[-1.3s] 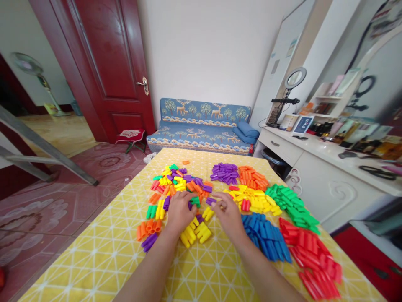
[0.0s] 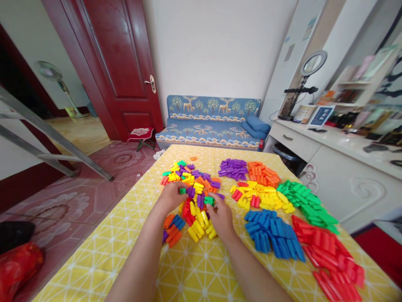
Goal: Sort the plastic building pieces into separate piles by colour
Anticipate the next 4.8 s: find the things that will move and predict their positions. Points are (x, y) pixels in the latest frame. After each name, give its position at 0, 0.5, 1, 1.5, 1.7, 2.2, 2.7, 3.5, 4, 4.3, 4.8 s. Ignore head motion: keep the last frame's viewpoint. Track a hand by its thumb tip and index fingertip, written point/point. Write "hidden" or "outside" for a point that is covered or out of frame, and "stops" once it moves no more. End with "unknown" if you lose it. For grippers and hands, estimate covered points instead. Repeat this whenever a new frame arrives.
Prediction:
green plastic building piece: (209, 200) (209, 203) (210, 200) (210, 197) (210, 189) (198, 176) (199, 182) (202, 180) stops
green plastic building piece: (183, 190) (203, 203) stops
green plastic building piece: (182, 164) (182, 164) (186, 164) (192, 170) (190, 172) (189, 170) (189, 170) hidden hidden hidden hidden
orange plastic building piece: (193, 158) (193, 158) (193, 158) (193, 158) (193, 158) (193, 158) (193, 158) (195, 158) (205, 160) (207, 173) (213, 178)
left hand: (186, 195)/(188, 189) (192, 174)/(192, 169) (193, 167)/(189, 164) (198, 173)/(196, 170) (197, 174)/(195, 171) (178, 172)/(179, 170) (183, 182)/(179, 174) (198, 165)/(198, 162) (202, 161)/(203, 165) (204, 175)/(205, 180) (206, 189)/(206, 176)
right hand: (209, 205)/(208, 194) (207, 207)/(205, 197) (208, 206)/(206, 197) (209, 201)/(210, 188) (205, 188)/(205, 182) (195, 178)/(196, 171) (198, 184)/(200, 174) (205, 181)/(204, 177) (209, 180)/(214, 171) (208, 180)/(208, 173) (215, 180)/(215, 179)

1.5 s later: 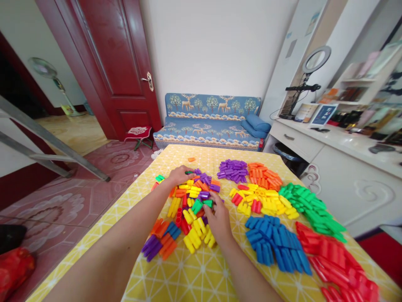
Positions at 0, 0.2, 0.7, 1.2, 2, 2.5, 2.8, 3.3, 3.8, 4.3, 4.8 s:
green plastic building piece: (208, 203) (207, 194) (195, 179) (196, 186) (199, 184) stops
orange plastic building piece: (192, 159) (192, 159) (192, 159) (192, 159) (193, 158) (203, 161) (205, 176) (211, 181) (209, 172) (258, 164) hidden
left hand: (196, 175)/(194, 172) (195, 176)/(193, 173) (174, 174)/(175, 172) (179, 185)/(176, 177) (196, 166)/(196, 163) (200, 162)/(201, 167) (202, 179)/(202, 183) (204, 193)/(204, 179) (201, 191)/(201, 181) stops
right hand: (207, 206)/(208, 192) (203, 193)/(203, 186) (192, 181)/(194, 173) (195, 187)/(198, 177) (203, 185)/(202, 180) (207, 183)/(213, 173) (205, 184)/(206, 176) (213, 183)/(214, 182) (211, 175)/(211, 170) (260, 167)/(260, 163) (236, 161)/(235, 158)

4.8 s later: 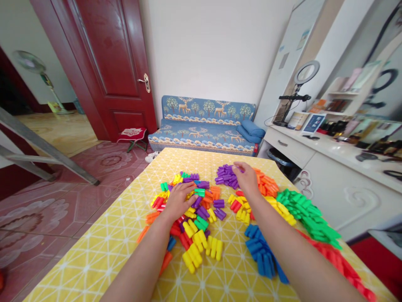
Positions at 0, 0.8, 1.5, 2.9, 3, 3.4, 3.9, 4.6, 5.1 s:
orange plastic building pieces: (207, 200) (202, 197) (208, 194) (206, 194) (211, 189) (245, 183) (269, 178) hidden hidden
left hand: (197, 196)/(198, 188) (199, 205)/(205, 192) (192, 189)/(192, 186) (189, 188)/(189, 187) (189, 187)/(189, 187) (188, 188)/(188, 188) (189, 188)/(189, 188) (189, 189)/(191, 183) (196, 197)/(203, 191)
right hand: (235, 168)/(234, 165) (206, 201)/(206, 194) (211, 196)/(210, 191) (206, 193)/(206, 189) (212, 187)/(211, 183) unknown

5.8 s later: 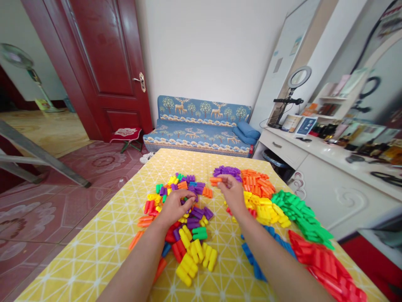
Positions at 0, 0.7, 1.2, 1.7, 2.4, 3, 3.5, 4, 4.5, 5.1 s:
orange plastic building piece: (216, 181) (254, 174) hidden hidden hidden hidden hidden hidden hidden hidden
red plastic building piece: (150, 207) (150, 207) (150, 207) (155, 203) (163, 197) (164, 210) (171, 198) (194, 209) (191, 211) (202, 205)
left hand: (194, 199)/(197, 201) (193, 198)/(197, 201) (192, 196)/(197, 199) (177, 186)/(178, 185) (162, 203)/(168, 198) (163, 213)/(169, 206) (172, 201)/(176, 192) (194, 207)/(198, 196) (192, 208)/(194, 194) (189, 208)/(192, 207)
right hand: (219, 183)/(218, 178) (260, 176)/(252, 173) (200, 207)/(198, 198) (204, 207)/(201, 202) (202, 206)/(198, 204) (198, 210)/(195, 204) (198, 209)/(196, 201) (193, 215)/(192, 207) (190, 219)/(188, 213) (202, 208)/(201, 203)

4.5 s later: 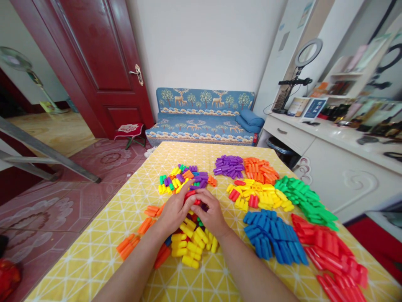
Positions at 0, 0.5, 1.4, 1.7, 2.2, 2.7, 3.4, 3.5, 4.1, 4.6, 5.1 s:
red plastic building piece: (193, 197) (203, 191) (314, 237) (369, 259) (352, 244) hidden hidden hidden hidden hidden hidden
red plastic building piece: (254, 201) (254, 201) (254, 201) (254, 201) (254, 201) (254, 201) (254, 201) (252, 197) (229, 201) (226, 203) (343, 273)
red plastic building piece: (234, 195) (234, 195) (234, 195) (234, 195) (234, 195) (234, 195) (234, 195) (234, 195) (232, 197) (225, 197) (354, 278)
left hand: (194, 195)/(195, 182) (191, 195)/(195, 194) stops
right hand: (193, 205)/(190, 199) (203, 194)/(202, 190) unknown

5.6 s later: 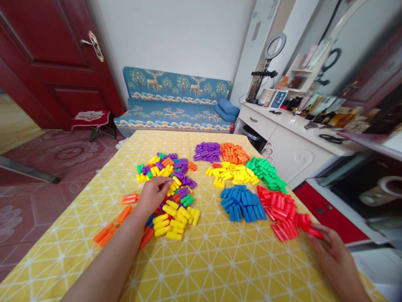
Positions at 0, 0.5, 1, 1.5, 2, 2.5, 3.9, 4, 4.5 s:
red plastic building piece: (314, 232) (302, 230) hidden hidden hidden hidden hidden hidden hidden
red plastic building piece: (217, 165) (217, 165) (216, 165) (224, 162) (296, 202) hidden hidden hidden hidden
left hand: (171, 182)/(173, 181) (171, 182)/(174, 181) (170, 183)/(174, 181) (171, 182)/(173, 181) (170, 182)/(173, 181) (171, 182)/(173, 181) (172, 183)/(174, 181) (172, 182)/(175, 178) (171, 186)/(180, 174)
right hand: (306, 233)/(309, 224) (301, 220)/(301, 205) (216, 165)/(217, 160) (221, 164)/(221, 163) (293, 200)/(295, 197) (289, 203)/(288, 202) (183, 177)/(182, 175) (182, 178)/(180, 175) (182, 177)/(179, 178)

